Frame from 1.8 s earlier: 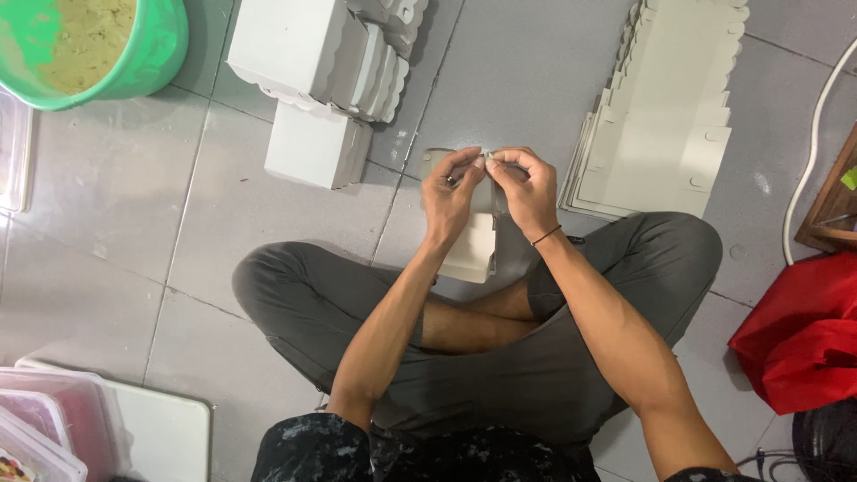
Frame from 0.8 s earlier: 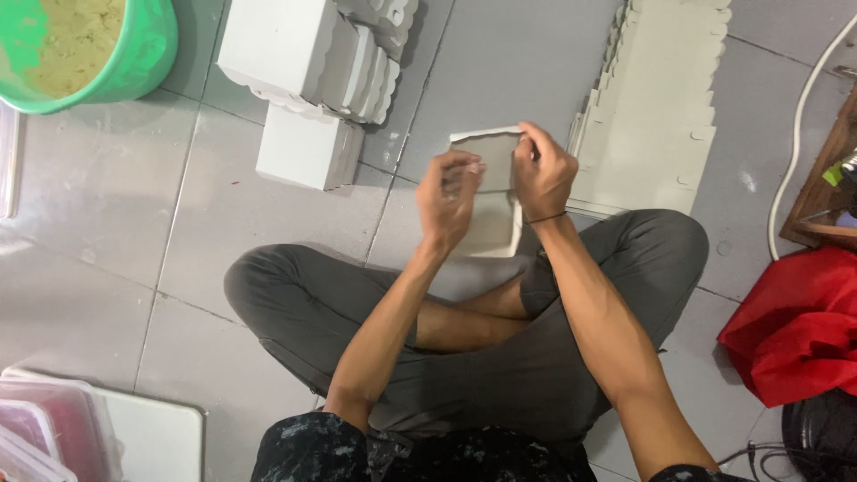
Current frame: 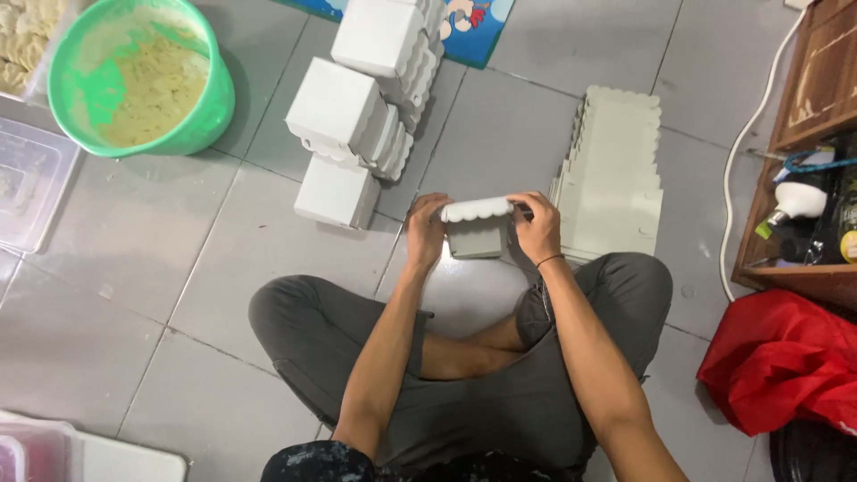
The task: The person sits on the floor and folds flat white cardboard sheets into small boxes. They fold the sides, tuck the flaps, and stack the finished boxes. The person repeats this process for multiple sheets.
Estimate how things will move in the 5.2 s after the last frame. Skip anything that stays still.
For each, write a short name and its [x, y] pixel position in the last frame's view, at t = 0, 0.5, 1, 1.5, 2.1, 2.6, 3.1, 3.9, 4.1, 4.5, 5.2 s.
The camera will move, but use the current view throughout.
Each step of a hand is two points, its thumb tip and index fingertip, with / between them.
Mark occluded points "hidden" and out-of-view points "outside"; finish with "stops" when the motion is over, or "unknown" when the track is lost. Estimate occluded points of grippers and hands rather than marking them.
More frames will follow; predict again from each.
white cardboard box: [478, 224] [476, 221] [477, 221] [470, 215] [471, 202] [472, 196] [472, 197] [482, 187] [476, 191] [478, 188] [490, 181]
left hand: [445, 214]/[452, 202] [429, 216]/[436, 196] [478, 228]/[454, 204] [472, 225]/[431, 194] [460, 214]/[440, 221] [459, 211]/[443, 217] [451, 211]/[442, 210] [454, 212]/[441, 213] [450, 212]/[442, 210] [455, 217]/[444, 217] [476, 217]/[465, 200]
right hand: [513, 205]/[508, 198] [522, 220]/[517, 217] [509, 230]/[503, 221] [506, 211]/[511, 211] [490, 212]/[498, 218] [492, 211]/[500, 215] [490, 215]/[501, 215] [499, 203]/[511, 188] [499, 205]/[509, 187] [498, 201]/[513, 183] [523, 199]/[506, 203]

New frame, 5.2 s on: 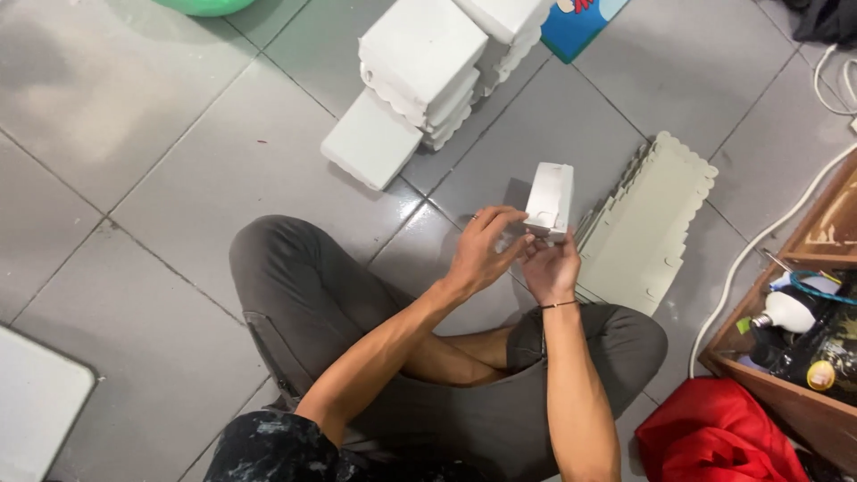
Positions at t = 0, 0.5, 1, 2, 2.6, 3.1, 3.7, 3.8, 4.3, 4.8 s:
white cardboard box: [549, 199] [527, 196] [518, 199] [539, 198] [530, 199] [525, 201] [532, 199] [529, 200] [526, 201] [409, 191]
left hand: [528, 237]/[525, 215] [517, 229]/[522, 219] [518, 224]/[518, 221] [507, 209]/[509, 209] [515, 220]/[511, 217] [509, 221]/[506, 219] [512, 211]/[510, 205] [514, 213]/[507, 213] [506, 209]/[495, 182] [380, 188]/[383, 164]
right hand: [568, 227]/[547, 223] [548, 225]/[529, 223] [539, 228]/[518, 224] [557, 221]/[551, 213] [553, 222]/[541, 232] [552, 220]/[541, 232] [552, 217]/[562, 206] [549, 219]/[555, 208] [548, 222]/[564, 204] [579, 222]/[568, 202]

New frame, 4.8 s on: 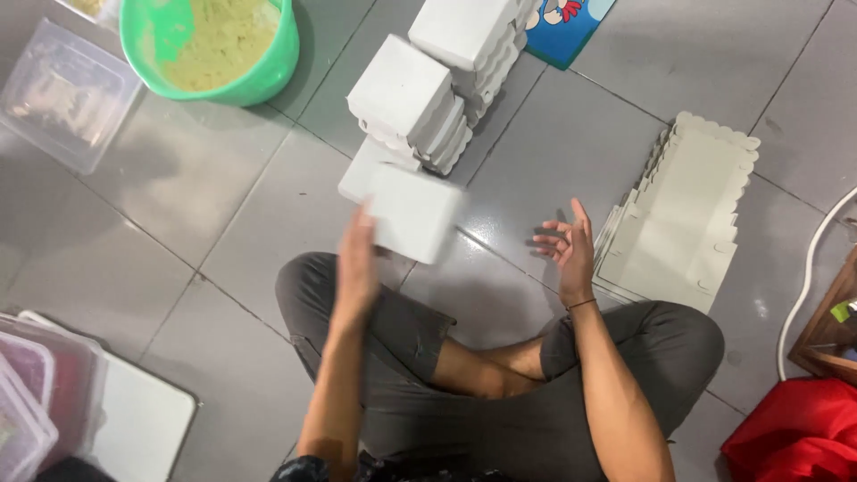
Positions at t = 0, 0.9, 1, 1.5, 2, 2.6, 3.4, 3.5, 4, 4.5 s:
white cardboard box: [412, 214] [372, 175] [363, 172] stops
scalloped white cardboard sheet: [686, 210] [686, 210] [686, 210] [686, 210] [680, 217] [553, 193] [547, 187] [555, 184] stops
scalloped white cardboard sheet: hidden hidden hidden hidden hidden [557, 203] [550, 184] [555, 180] [542, 194] [504, 175]
left hand: [364, 213]/[374, 194] [399, 214]/[386, 175] [392, 203]/[378, 170] [397, 215]/[385, 196] [426, 244]/[432, 239] [505, 234]/[482, 212] [500, 234]/[499, 218] [509, 234]/[508, 210] [529, 236]/[500, 187] [484, 223]/[478, 194]
right hand: [584, 219]/[577, 201] [552, 223]/[550, 211] [555, 220]/[562, 210] [667, 256]/[726, 268] [694, 258]/[710, 262] [597, 221]/[599, 220] [561, 225]/[566, 211] [563, 222]/[573, 208] [567, 225]/[571, 214] [582, 224]/[586, 216]

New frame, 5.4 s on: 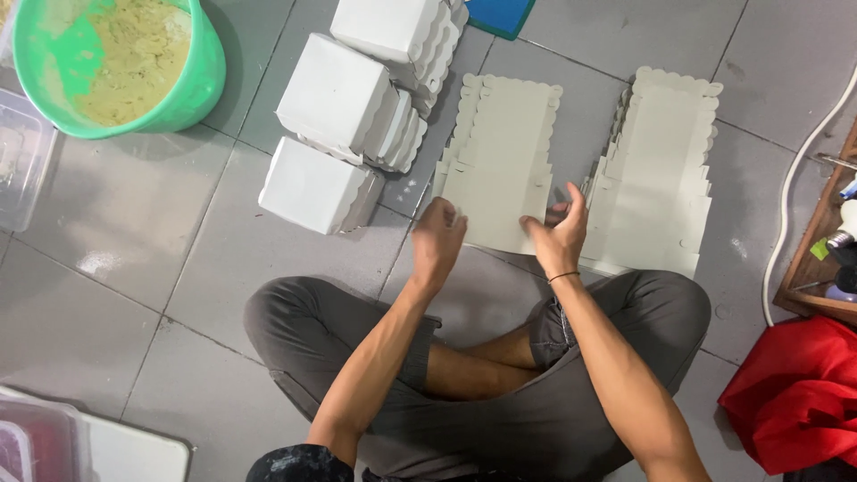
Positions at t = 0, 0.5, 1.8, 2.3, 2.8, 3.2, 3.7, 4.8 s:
left hand: [461, 220]/[453, 214] [470, 255]/[476, 228] [474, 217]/[464, 212] [460, 200]/[448, 204] [468, 211]/[460, 191] [475, 218]/[463, 193] [475, 218]/[461, 195] [496, 234]/[486, 226]
right hand: [524, 221]/[568, 187] [515, 235]/[513, 228] [527, 235]/[538, 184] [502, 218]/[497, 209] [494, 218]/[500, 203] [486, 226]/[490, 207] [483, 228]/[487, 213] [499, 233]/[489, 221]

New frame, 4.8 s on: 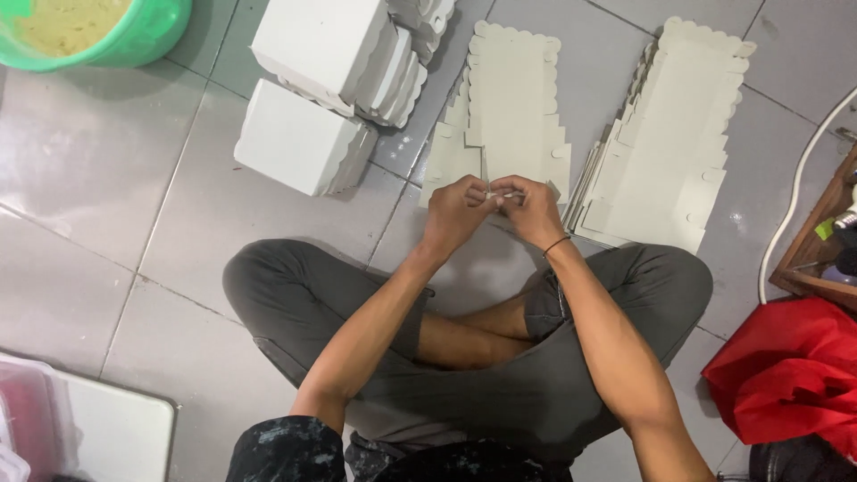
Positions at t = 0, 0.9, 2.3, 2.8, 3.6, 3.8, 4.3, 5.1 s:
scalloped white cardboard sheet: [514, 114] [492, 128] [477, 121] [477, 121] [476, 121] [476, 122] [473, 122] [483, 129]
left hand: [500, 201]/[489, 191] [433, 194]/[432, 196] [492, 197]/[496, 190] [489, 196]/[495, 188] [489, 200]/[495, 190] [496, 199]/[498, 191] [489, 196]/[496, 188] [486, 208]/[488, 194]
right hand: [501, 198]/[491, 185] [538, 178]/[548, 160] [500, 198]/[511, 180] [503, 198]/[513, 181] [503, 202]/[511, 183] [501, 201]/[510, 183] [504, 197]/[507, 188] [499, 207]/[509, 196]

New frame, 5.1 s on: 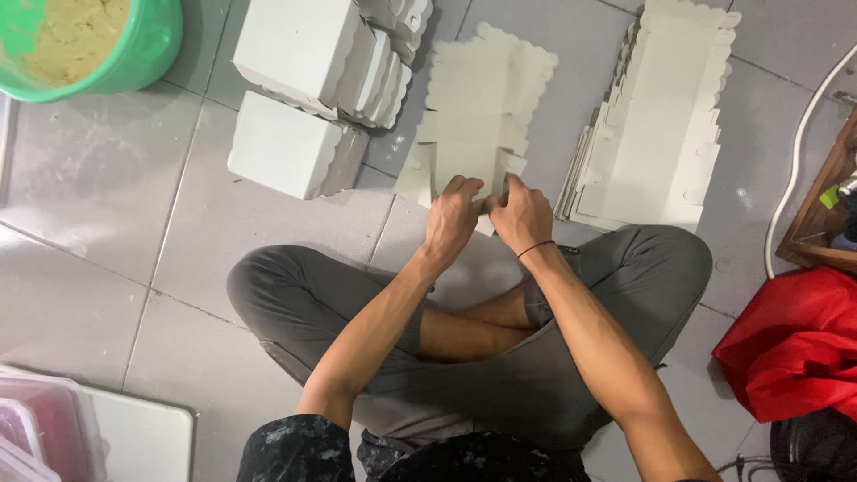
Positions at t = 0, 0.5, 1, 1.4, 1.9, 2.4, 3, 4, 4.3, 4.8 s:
scalloped white cardboard sheet: [469, 123] [480, 138] [487, 151] [486, 161] [499, 164] [493, 160] [517, 155] [514, 156] stops
left hand: [478, 202]/[480, 188] [456, 177]/[416, 139] [447, 195]/[455, 153] [446, 200]/[458, 152] [467, 200]/[469, 167] [467, 195]/[475, 177] [471, 192]/[466, 188] [474, 182]/[471, 183] stops
right hand: [491, 199]/[500, 188] [495, 193]/[524, 168] [518, 195]/[516, 154] [526, 198]/[516, 158] [529, 180]/[528, 172] [484, 185]/[486, 188] stops

